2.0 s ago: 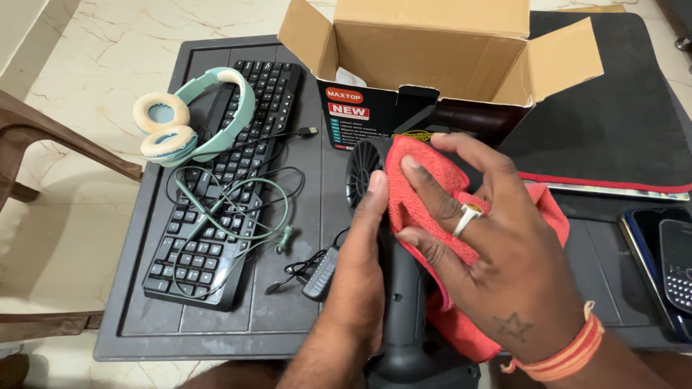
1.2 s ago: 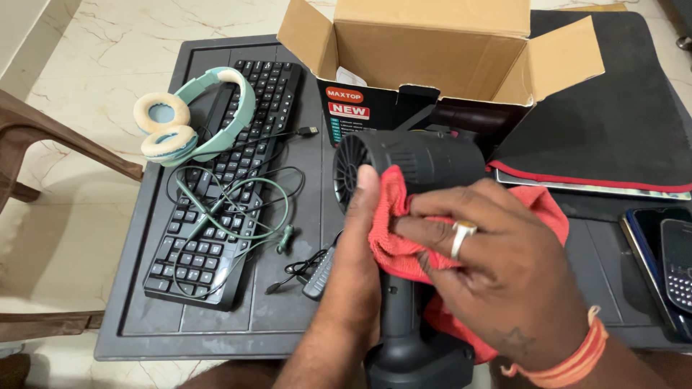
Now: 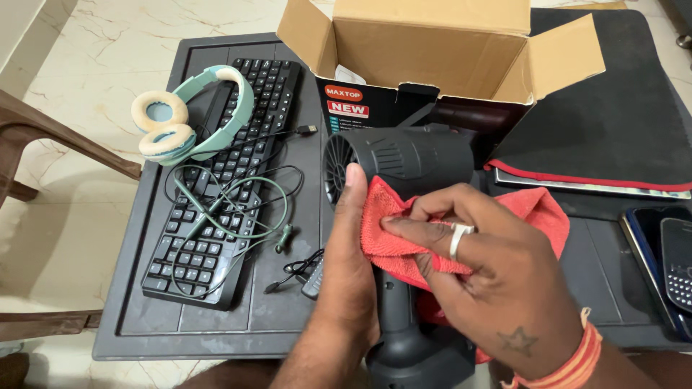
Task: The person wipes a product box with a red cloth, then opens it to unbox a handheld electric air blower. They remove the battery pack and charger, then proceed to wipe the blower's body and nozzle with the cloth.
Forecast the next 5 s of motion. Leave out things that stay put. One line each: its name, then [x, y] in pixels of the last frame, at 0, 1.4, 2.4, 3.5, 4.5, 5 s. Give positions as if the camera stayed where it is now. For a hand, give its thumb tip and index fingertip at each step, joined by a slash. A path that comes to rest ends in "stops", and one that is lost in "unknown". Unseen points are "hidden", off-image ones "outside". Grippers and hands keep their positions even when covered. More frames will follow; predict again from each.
black handheld air blower: [400, 194] [371, 199] [318, 183] [312, 188] [292, 177] [307, 174]
red microfiber cloth: [438, 243] [450, 255] [456, 282] [454, 271] [467, 272] [455, 273]
left hand: [344, 173]/[410, 172] [299, 167]/[377, 157] [231, 146]/[322, 131] [194, 154]/[318, 131] [151, 174]/[296, 115] [161, 168]/[317, 112]
right hand: [438, 261]/[392, 221] [410, 301]/[362, 273] [450, 251]/[401, 252] [440, 292]/[406, 301] [400, 251]/[398, 277] [405, 285]/[407, 297]

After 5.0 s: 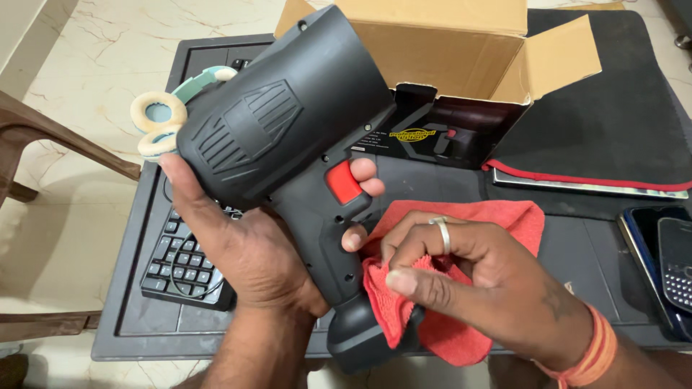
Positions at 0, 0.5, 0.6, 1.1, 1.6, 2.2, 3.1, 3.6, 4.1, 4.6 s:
black handheld air blower: [301, 173] [316, 173] [322, 172] [346, 180] [320, 178] [317, 172] [264, 177] [309, 214] [258, 188] [275, 186]
left hand: [154, 167]/[311, 111] [165, 156]/[311, 112] [171, 149]/[309, 100] [201, 169]/[298, 117] [171, 151]/[331, 124] [264, 170]/[335, 137] [177, 169]/[321, 182] [307, 224]/[335, 218] [235, 165]/[323, 207] [229, 176]/[321, 204]
right hand: [399, 282]/[402, 295] [430, 214]/[419, 243] [426, 224]/[422, 253] [408, 240]/[404, 242] [391, 299]/[379, 273] [378, 327]/[388, 275] [424, 225]/[414, 211] [417, 293]/[392, 273] [424, 297]/[386, 285] [406, 288]/[378, 279]

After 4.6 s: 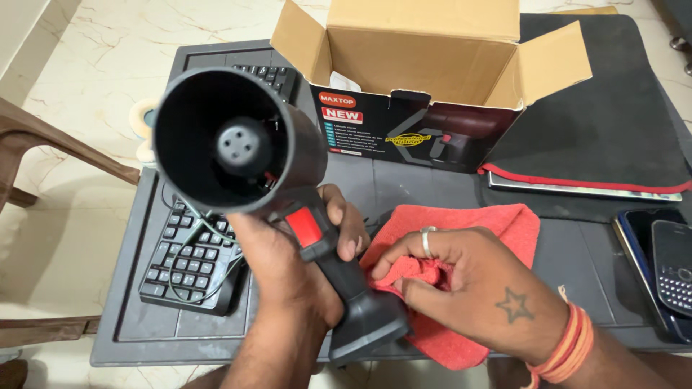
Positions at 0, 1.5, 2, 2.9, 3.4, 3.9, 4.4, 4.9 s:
black handheld air blower: [276, 189] [357, 186] [363, 191] [371, 189] [394, 194] [398, 190] [385, 191] [373, 191]
red microfiber cloth: [446, 276] [444, 213] [446, 235] [452, 246] [475, 273] [468, 280] [442, 287] [434, 277]
left hand: [230, 179]/[321, 207] [304, 146]/[362, 212] [330, 161]/[347, 216] [351, 163]/[346, 197] [390, 184]/[353, 198] [388, 185]/[351, 203] [362, 169]/[352, 192] [340, 155]/[372, 226]
right hand: [405, 291]/[377, 282] [467, 203]/[444, 164] [473, 215]/[447, 199] [462, 220]/[447, 185] [507, 188]/[448, 184] [511, 182]/[436, 184] [471, 241]/[464, 230] [448, 243]/[447, 196]

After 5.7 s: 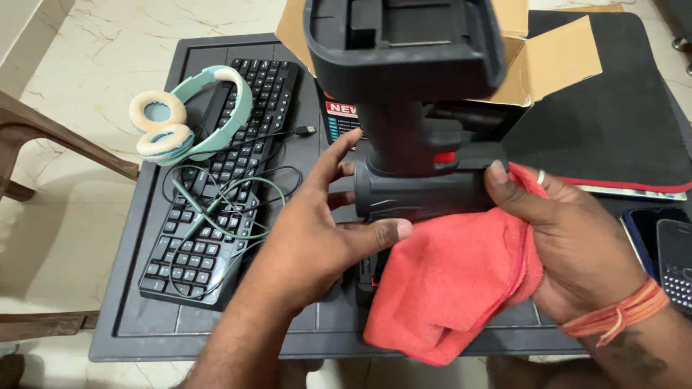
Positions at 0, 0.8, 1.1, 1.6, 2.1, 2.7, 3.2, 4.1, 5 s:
black handheld air blower: [409, 151] [380, 172] [386, 159] [371, 160] [353, 160] [368, 175] [387, 189] [383, 196] [413, 209]
red microfiber cloth: [456, 272] [450, 290] [455, 285] [440, 285] [513, 229] [451, 218] [472, 265] [474, 262] [488, 218]
open Maxtop cardboard box: [424, 81] [424, 81] [424, 81] [424, 81] [424, 81] [421, 90] [422, 89] [421, 92] [409, 102]
left hand: [401, 234]/[352, 140] [344, 163]/[367, 195] [354, 173]/[355, 172] [294, 145]/[341, 171] [268, 139]/[310, 148] [325, 166]/[351, 159] [328, 174]/[350, 165] [317, 176]/[346, 159] [350, 192]/[373, 166]
right hand: [498, 164]/[472, 176] [449, 251]/[438, 222] [466, 215]/[439, 193] [449, 259]/[427, 216] [581, 161]/[538, 154] [460, 246]/[447, 182] [460, 197]/[454, 210] [453, 210]/[429, 212] [474, 192]/[465, 147]

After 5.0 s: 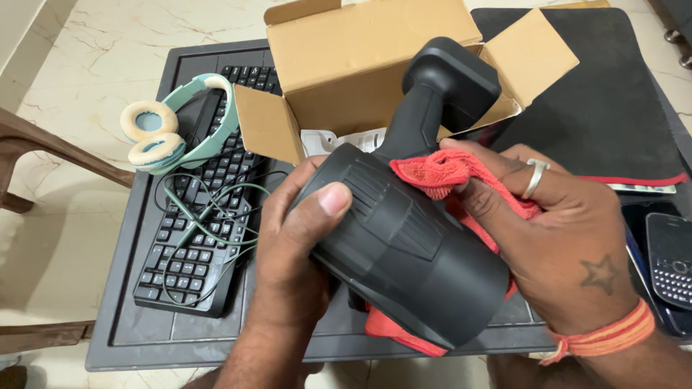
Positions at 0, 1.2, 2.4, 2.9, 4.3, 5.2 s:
black handheld air blower: [398, 211] [403, 242] [394, 239] [396, 243] [394, 218] [415, 237]
red microfiber cloth: [476, 216] [485, 208] [482, 216] [480, 231] [453, 254] [468, 258]
left hand: [331, 196]/[359, 168] [356, 232]/[370, 181] [345, 215]/[351, 155] [366, 229]/[365, 157] [411, 269]/[365, 141] [438, 314]/[401, 168]
right hand: [460, 190]/[450, 145] [475, 182]/[494, 160] [487, 176]/[500, 147] [484, 178]/[508, 190] [462, 223]/[458, 190] [442, 285]/[485, 248]

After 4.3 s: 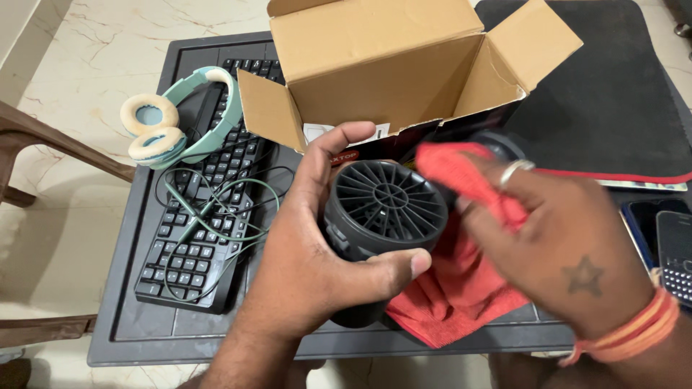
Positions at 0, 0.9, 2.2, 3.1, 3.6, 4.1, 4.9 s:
black handheld air blower: [402, 211] [424, 230] [400, 210] [404, 207] [397, 202] [388, 208] [380, 196]
red microfiber cloth: [460, 249] [475, 252] [458, 263] [410, 256] [395, 256] [459, 242] [414, 283]
open Maxtop cardboard box: [391, 95] [391, 95] [402, 85] stops
left hand: [420, 263]/[371, 132] [448, 309]/[409, 160] [315, 160]/[326, 156] [312, 193]/[355, 186] [302, 194]/[347, 189] [297, 186]/[342, 178] [289, 183]/[333, 179]
right hand: [470, 217]/[465, 183] [448, 279]/[493, 242] [460, 224]/[466, 160] [405, 276]/[401, 195] [378, 306]/[358, 220] [468, 212]/[469, 164] [422, 307]/[405, 260]

